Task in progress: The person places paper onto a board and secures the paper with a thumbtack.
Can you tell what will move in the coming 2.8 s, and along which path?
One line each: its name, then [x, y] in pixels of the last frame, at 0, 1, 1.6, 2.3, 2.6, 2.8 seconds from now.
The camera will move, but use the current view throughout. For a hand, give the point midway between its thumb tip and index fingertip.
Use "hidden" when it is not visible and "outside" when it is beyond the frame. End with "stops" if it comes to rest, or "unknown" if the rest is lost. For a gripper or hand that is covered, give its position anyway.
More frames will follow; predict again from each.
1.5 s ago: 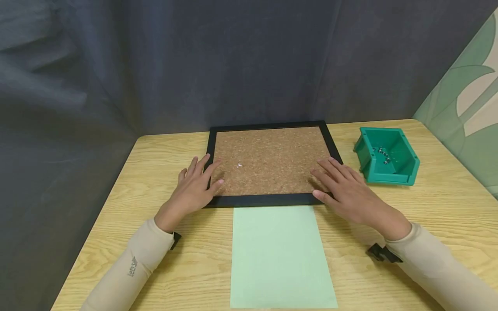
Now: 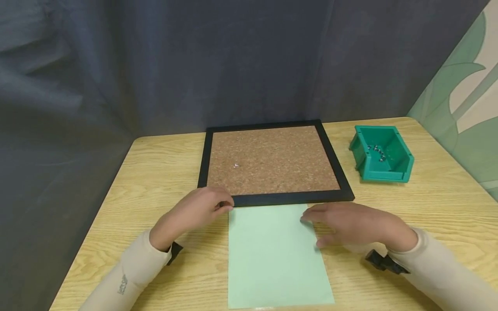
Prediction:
light green paper sheet: [276, 252] [276, 252] [275, 252] [271, 247] [272, 244] [271, 237]
left hand: [238, 210] [237, 230] [247, 216] [247, 203] [247, 199] [245, 194]
right hand: [314, 232] [313, 236] [312, 235] [305, 208] [308, 208] [311, 209]

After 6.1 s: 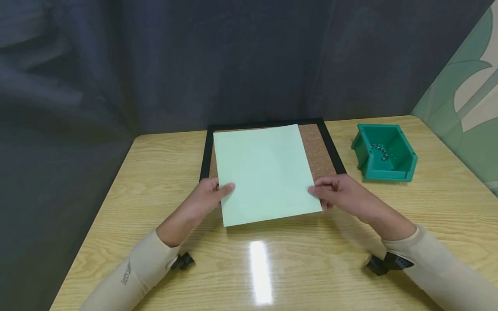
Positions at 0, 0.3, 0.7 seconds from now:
light green paper sheet: [265, 175] [265, 174] [264, 162]
right hand: [317, 196] [317, 190] [314, 180]

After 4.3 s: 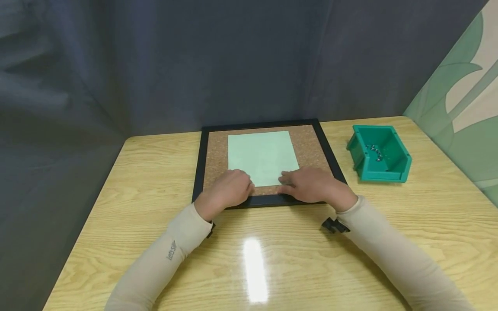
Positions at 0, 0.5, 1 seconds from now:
left hand: [254, 193] [258, 183] [259, 182]

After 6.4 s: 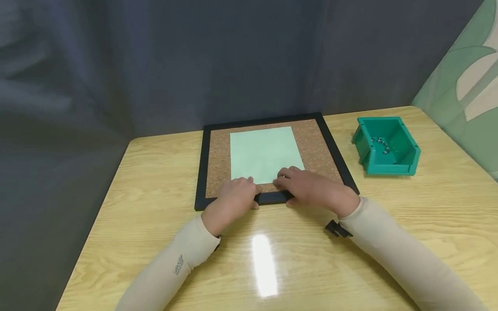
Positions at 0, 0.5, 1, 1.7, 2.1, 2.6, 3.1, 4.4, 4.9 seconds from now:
light green paper sheet: [265, 155] [265, 155] [264, 157] [264, 165] [265, 170] [266, 175] stops
black-framed cork board: [269, 157] [269, 157] [268, 160] [269, 169] [270, 173] [272, 179] stops
left hand: [267, 199] [261, 200] [258, 204] [256, 215] [256, 222] [257, 229] [260, 231] [249, 199] [248, 195]
right hand: [287, 195] [298, 198] [300, 200] [300, 212] [303, 219] [305, 228] [305, 227] [303, 228] [299, 227]

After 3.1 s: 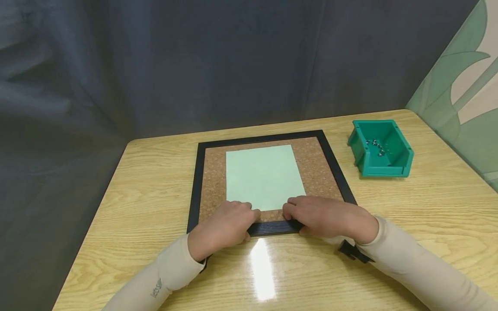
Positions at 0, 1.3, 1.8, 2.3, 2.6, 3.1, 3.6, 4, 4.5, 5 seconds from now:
left hand: [257, 232] [246, 200] [245, 197] stops
right hand: [302, 228] [299, 228] [296, 227] [295, 227] [295, 227] [300, 213] [348, 146] [370, 137] [379, 141] [379, 141]

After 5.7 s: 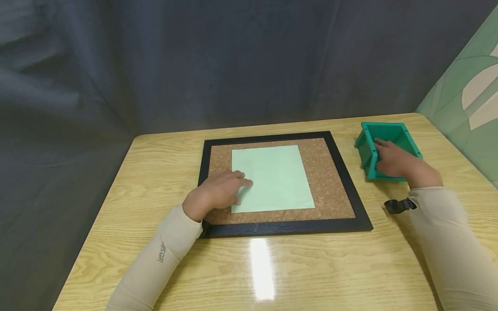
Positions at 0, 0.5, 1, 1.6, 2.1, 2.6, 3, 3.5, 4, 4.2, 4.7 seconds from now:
right hand: [381, 150] [379, 150] [382, 159] [387, 164] [380, 156] [372, 152] [377, 150] [378, 158] [383, 162] stops

